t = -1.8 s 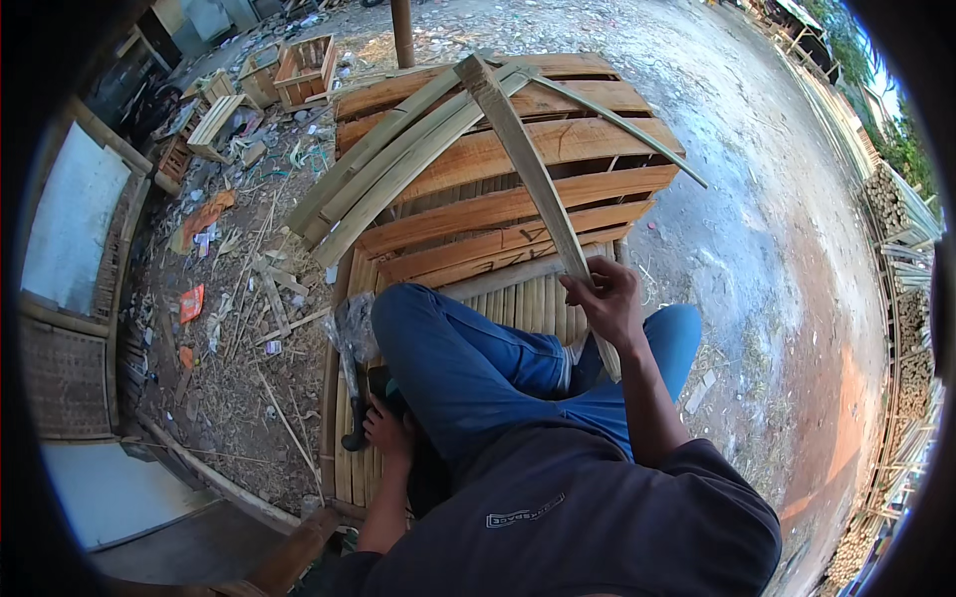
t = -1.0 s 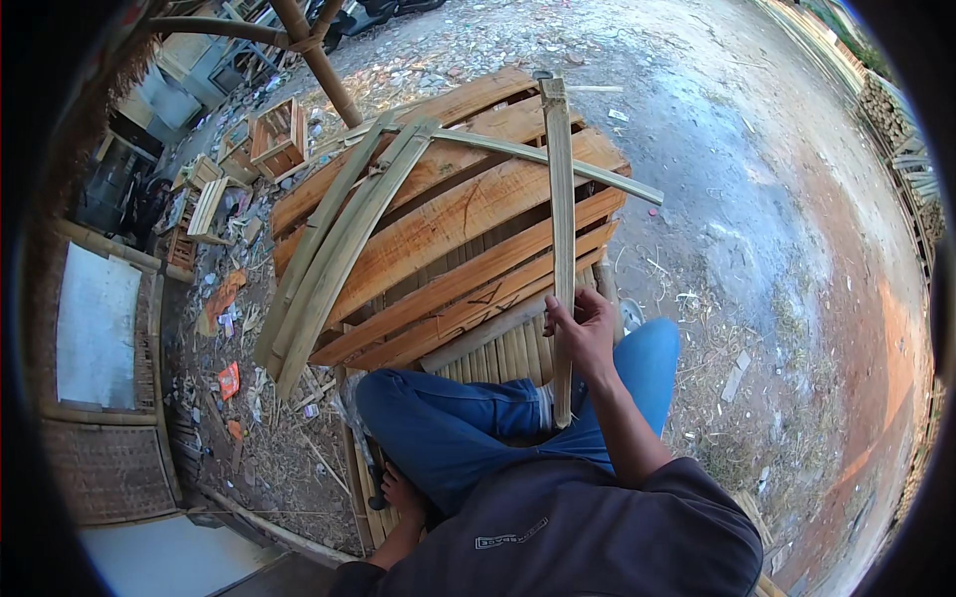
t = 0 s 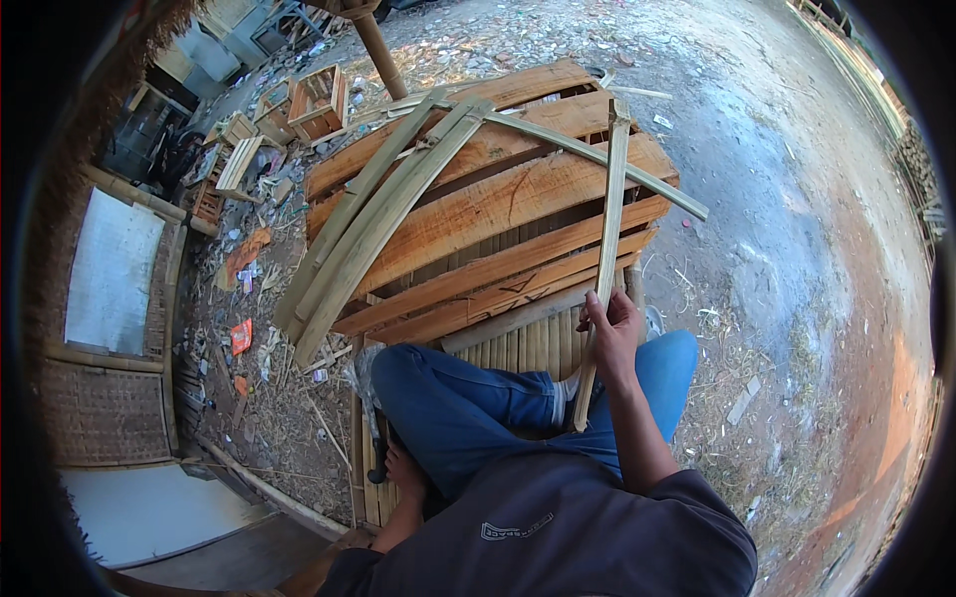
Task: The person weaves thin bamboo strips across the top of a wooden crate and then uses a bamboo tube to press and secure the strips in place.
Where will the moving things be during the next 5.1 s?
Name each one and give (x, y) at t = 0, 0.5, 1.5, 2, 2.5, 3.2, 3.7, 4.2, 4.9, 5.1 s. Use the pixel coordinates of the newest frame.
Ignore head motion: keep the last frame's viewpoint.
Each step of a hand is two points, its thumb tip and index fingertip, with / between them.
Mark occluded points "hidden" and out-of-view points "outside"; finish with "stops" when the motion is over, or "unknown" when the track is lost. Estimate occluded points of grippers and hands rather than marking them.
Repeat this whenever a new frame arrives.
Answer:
bamboo strip with a knotted end: (608, 261) (625, 272) (590, 299) (527, 288) (367, 273) (262, 317) (238, 304) (248, 264) (395, 210) (397, 218)
narrow bamboo crosspiece: (586, 151) (586, 151) (586, 151) (586, 151) (573, 142) (562, 174) (556, 223) stops
pale bamboo strip: (373, 230) (373, 230) (373, 230) (373, 230) (373, 230) (381, 204) (384, 200) (396, 186) (384, 194) (384, 194)
green bamboo strip with a knot: (358, 221) (358, 221) (358, 221) (358, 221) (358, 221) (367, 173) (381, 174) stops
green bamboo strip: (342, 210) (342, 210) (342, 210) (342, 210) (342, 210) (358, 153) (374, 149) stops
left hand: (424, 451)/(387, 441) (422, 448)/(389, 440) (445, 387)/(435, 366) (491, 391)/(484, 383) (394, 376)/(380, 380) (282, 296)/(279, 315) (252, 273)/(251, 295) (264, 247)/(266, 256) (355, 252)/(344, 233) (357, 255)/(346, 239)
right hand: (590, 294)/(588, 301) (608, 299)/(597, 301) (565, 318)/(559, 297) (555, 315)/(554, 297) (652, 187)/(677, 178) (621, 254)/(632, 263) (598, 349)/(605, 353) (602, 343)/(613, 340) (593, 343)/(611, 333) (593, 343)/(611, 336)

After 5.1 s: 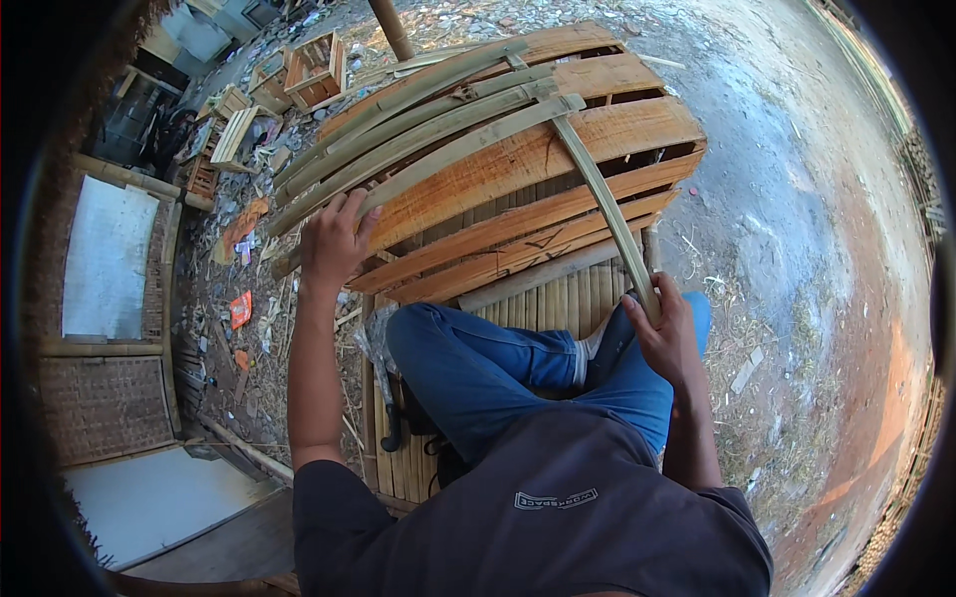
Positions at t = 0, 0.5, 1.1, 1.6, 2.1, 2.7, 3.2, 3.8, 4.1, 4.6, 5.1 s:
bamboo strip with a knotted end: (420, 169) (429, 170) (440, 159) (436, 161) (425, 169) (435, 166) stops
left hand: (377, 206)/(364, 191) (383, 206)/(373, 187) (385, 197)/(379, 175) (387, 196)/(378, 179) (349, 191)/(342, 194) (305, 236)/(306, 233) (298, 249)/(298, 251) (298, 245)/(299, 247) (296, 244)/(298, 246) (297, 254)/(298, 253) (298, 256)/(300, 255)
right hand: (627, 297)/(644, 290) (628, 296)/(641, 288) (626, 298)/(641, 286) (618, 124)/(622, 104) (592, 119)/(584, 93) (592, 121)/(593, 95) stops

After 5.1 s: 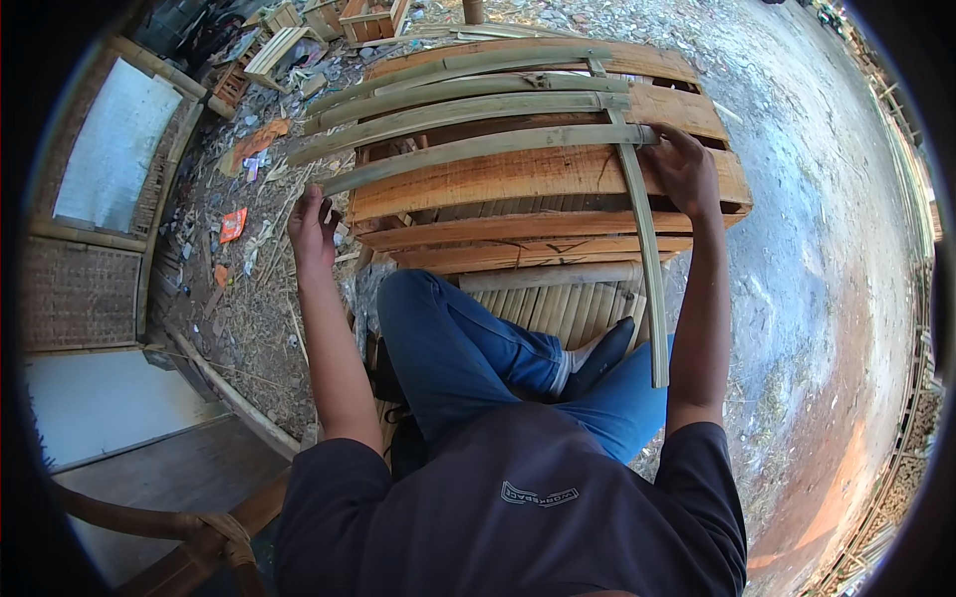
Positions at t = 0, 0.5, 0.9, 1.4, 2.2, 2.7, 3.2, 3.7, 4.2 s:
bamboo strip with a knotted end: (485, 145) (484, 141) (482, 143) (485, 140) (482, 136) (481, 125) (484, 125) (479, 124) (470, 124)
narrow bamboo crosspiece: (641, 203) (641, 203) (641, 203) (641, 203) (641, 203) (623, 195) stops
left hand: (312, 191)/(313, 190) (313, 180)/(314, 184) (313, 182)/(315, 183) (314, 181)/(315, 182) (314, 177)/(315, 176) (318, 158)/(319, 160) (318, 157)/(318, 158) (314, 156)/(316, 158) (498, 122)/(498, 88)
right hand: (646, 150)/(653, 127) (645, 151)/(652, 128) (645, 150)/(652, 127) (643, 149)/(651, 126) (621, 253)/(666, 191) (618, 229)/(635, 183) (620, 231)/(637, 185) (635, 161)/(662, 125) (630, 150)/(637, 123)

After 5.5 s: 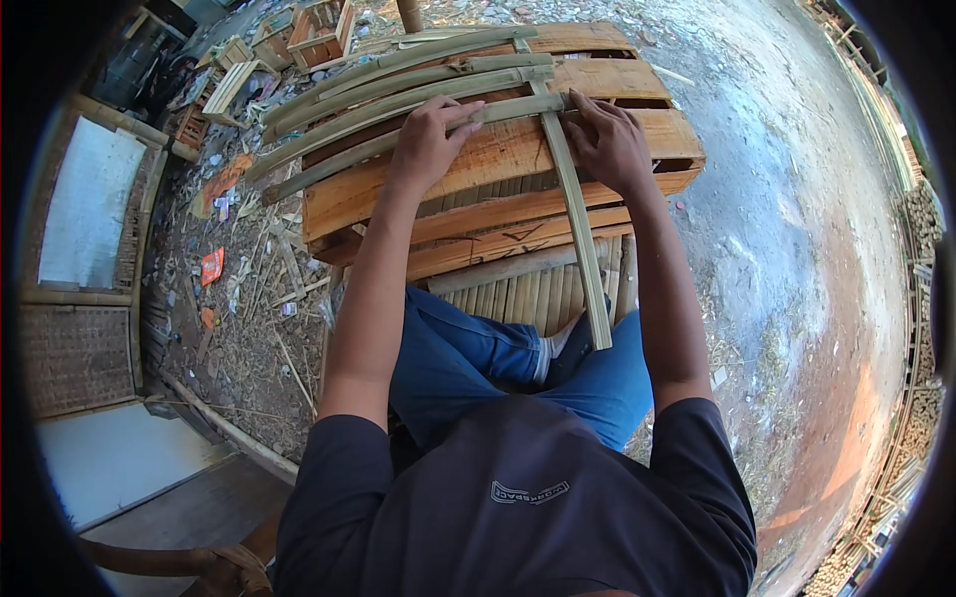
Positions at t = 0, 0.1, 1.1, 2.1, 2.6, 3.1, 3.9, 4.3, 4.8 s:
left hand: (478, 126)/(483, 102) (479, 125)/(484, 102) (479, 124)/(484, 103) (480, 124)/(483, 104) (480, 124)/(482, 106) (482, 124)/(485, 105) (482, 121)/(486, 102) (479, 110)/(483, 97) (473, 103)/(475, 98)
right hand: (572, 124)/(571, 104) (573, 124)/(570, 110) (572, 125)/(571, 97) (575, 124)/(588, 89) (575, 125)/(587, 88) (578, 125)/(590, 90) (579, 124)/(592, 89) (580, 123)/(599, 82) (575, 122)/(590, 81)

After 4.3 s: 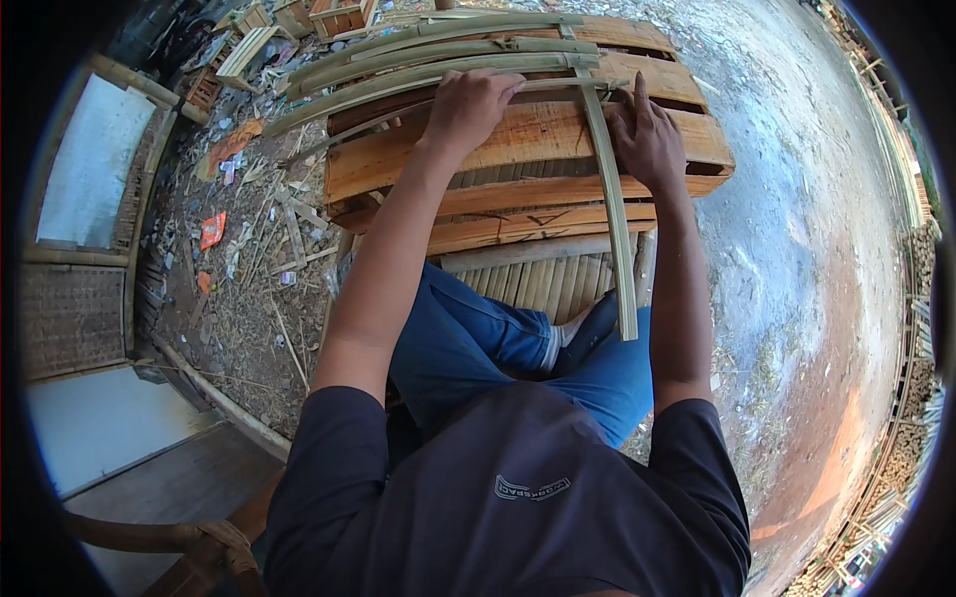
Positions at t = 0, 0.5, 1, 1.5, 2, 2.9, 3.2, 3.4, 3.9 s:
right hand: (616, 115)/(638, 77) (612, 114)/(630, 75) (613, 114)/(633, 73) (611, 113)/(626, 81) (611, 113)/(626, 83) (613, 112)/(623, 79) (608, 110)/(615, 78) stops

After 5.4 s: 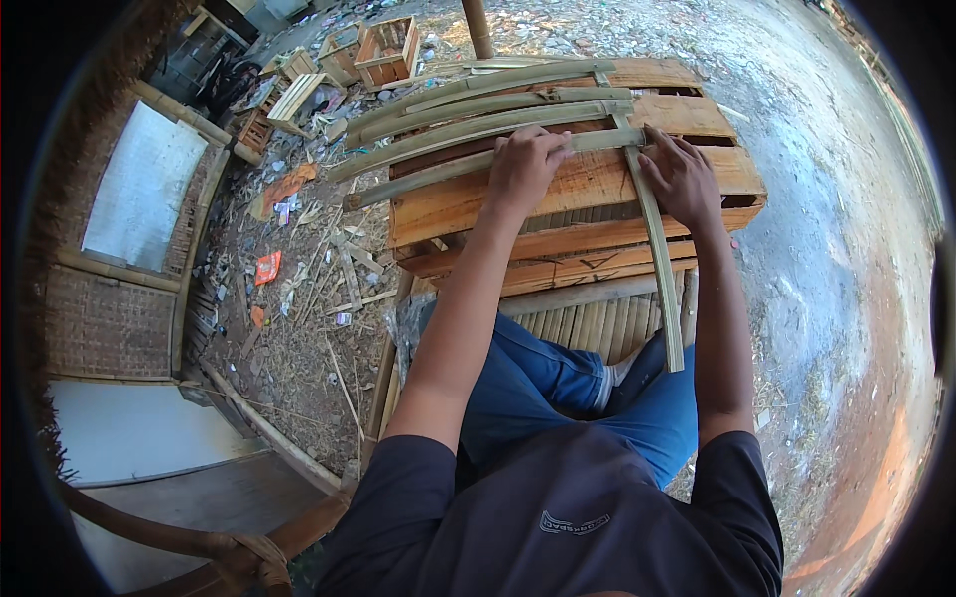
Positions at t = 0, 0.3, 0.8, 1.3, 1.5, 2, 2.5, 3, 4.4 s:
left hand: (569, 152)/(566, 138) (569, 151)/(567, 137) (569, 152)/(567, 138) (570, 151)/(567, 138) (566, 146)/(558, 130) (452, 141)/(438, 123) (452, 144)/(436, 127) (416, 120)/(401, 115) (480, 167)/(463, 155)

